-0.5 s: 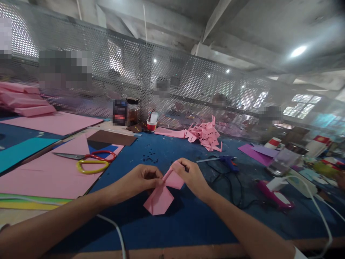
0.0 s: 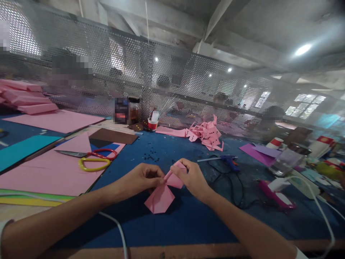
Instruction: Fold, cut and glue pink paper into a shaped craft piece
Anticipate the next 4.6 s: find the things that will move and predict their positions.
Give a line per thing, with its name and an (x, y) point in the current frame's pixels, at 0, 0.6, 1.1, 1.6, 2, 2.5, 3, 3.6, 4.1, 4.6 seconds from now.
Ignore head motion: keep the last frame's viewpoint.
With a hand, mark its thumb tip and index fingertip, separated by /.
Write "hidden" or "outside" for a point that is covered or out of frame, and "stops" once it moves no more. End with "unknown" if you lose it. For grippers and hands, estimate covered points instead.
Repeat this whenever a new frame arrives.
folded pink paper piece: (165, 186) (165, 186) (166, 183) (166, 183) (166, 178) (165, 176) (161, 175) (171, 169) (169, 179) (166, 177)
left hand: (167, 181)/(164, 186) (168, 181)/(163, 186) (167, 179)/(163, 183) (168, 178)/(164, 183) (168, 174)/(163, 179) (167, 173)/(165, 178) (166, 173)/(166, 176) (158, 155)/(161, 161) (162, 164)/(162, 168) (162, 168)/(158, 172)
right hand: (172, 166)/(175, 173) (178, 160)/(178, 172) (180, 158)/(186, 171) (180, 158)/(188, 171) (184, 155)/(176, 164) (168, 172)/(166, 170) (168, 171)/(169, 169) (177, 161)/(174, 162) (172, 169)/(168, 170) (171, 168)/(170, 169)

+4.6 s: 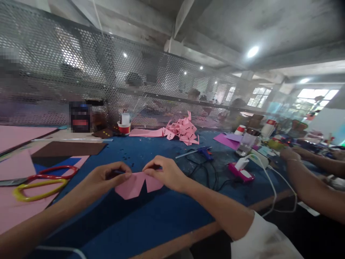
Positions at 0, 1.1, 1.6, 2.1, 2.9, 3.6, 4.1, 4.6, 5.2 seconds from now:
folded pink paper piece: (139, 183) (117, 154) (114, 157) (120, 165) (121, 167) stops
blue hot glue gun: (205, 152) (212, 142) (167, 144) (157, 163) (151, 171) stops
left hand: (132, 174)/(130, 179) (102, 155)/(102, 158) (103, 158)/(103, 160) (107, 165)/(108, 168) (108, 167)/(109, 169) stops
right hand: (144, 172)/(142, 173) (209, 143)/(212, 144) (161, 151)/(162, 153) (150, 172)/(156, 172) (146, 179)/(153, 176) (144, 180)/(154, 178) stops

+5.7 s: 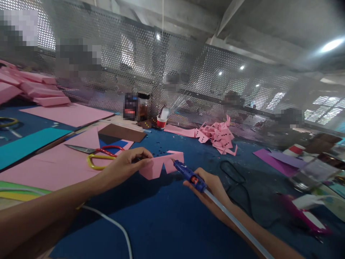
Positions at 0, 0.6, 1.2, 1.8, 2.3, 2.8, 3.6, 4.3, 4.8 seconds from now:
folded pink paper piece: (162, 163) (162, 162) (160, 158) (143, 136) (144, 140) (145, 141) (151, 147) (157, 154) (158, 156)
blue hot glue gun: (191, 176) (191, 176) (196, 170) (188, 160) (184, 163) (182, 162) (194, 160) (190, 167) (188, 167)
left hand: (153, 160)/(151, 162) (153, 159)/(152, 161) (151, 156)/(150, 158) (132, 136)/(132, 138) (136, 139)/(134, 141) (136, 140)/(134, 141) unknown
right hand: (185, 182)/(194, 183) (186, 181)/(195, 182) (187, 179)/(191, 181) (183, 168)/(185, 171) (180, 171)/(185, 176) (179, 170)/(183, 175) (184, 166)/(187, 171) (181, 172)/(187, 176) (182, 172)/(186, 175)

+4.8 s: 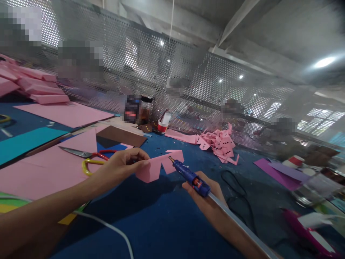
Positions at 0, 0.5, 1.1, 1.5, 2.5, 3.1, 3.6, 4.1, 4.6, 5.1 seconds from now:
right hand: (185, 184)/(190, 187) (185, 184)/(189, 187) (185, 185)/(189, 187) (185, 185)/(189, 187) (188, 186)/(192, 191) (187, 185)/(194, 191) stops

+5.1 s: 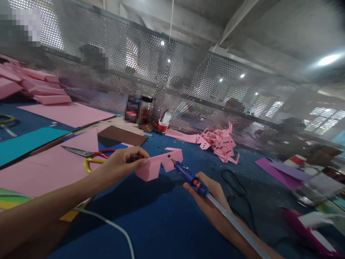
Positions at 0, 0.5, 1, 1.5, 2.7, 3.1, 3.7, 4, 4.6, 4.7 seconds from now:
folded pink paper piece: (159, 163) (159, 163) (159, 163) (159, 163) (159, 162) (159, 162) (146, 139) stops
blue hot glue gun: (191, 179) (191, 179) (191, 179) (191, 180) (194, 178) (198, 174) (193, 167) (189, 170) (186, 172) (186, 172)
left hand: (149, 160)/(147, 162) (148, 160)/(147, 162) (149, 160)/(148, 162) (149, 160)/(147, 163) (149, 160)/(147, 163) (149, 159)/(148, 162) (137, 141)/(133, 147) stops
right hand: (186, 183)/(195, 191) (186, 184)/(196, 191) (186, 183)/(196, 191) (186, 184)/(197, 192) (187, 182)/(197, 191) (188, 180)/(190, 187) (185, 174)/(188, 181) (184, 177)/(187, 183) stops

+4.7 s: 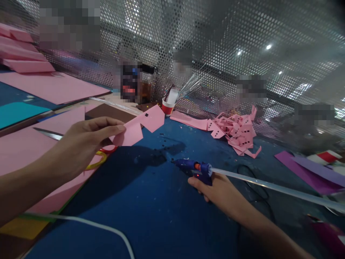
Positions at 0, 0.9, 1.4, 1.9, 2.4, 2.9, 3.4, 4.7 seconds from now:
folded pink paper piece: (139, 124) (143, 131) (144, 132) (144, 132) (144, 132) (143, 131) (144, 131) (155, 155)
blue hot glue gun: (195, 169) (196, 170) (194, 169) (197, 169) (194, 169) (194, 166) (194, 166) (211, 172)
left hand: (126, 128)/(124, 133) (131, 132)/(128, 134) (131, 132)/(129, 134) (131, 133)/(129, 134) (132, 133)/(130, 134) (129, 132)/(130, 137) (130, 133)/(130, 138) (144, 152)/(142, 155)
right hand: (190, 178)/(195, 184) (190, 179)/(196, 189) (189, 179)/(197, 190) (190, 178)/(197, 189) (189, 179)/(196, 187) (189, 175)/(192, 176) (188, 175)/(192, 175) (197, 184)/(199, 187)

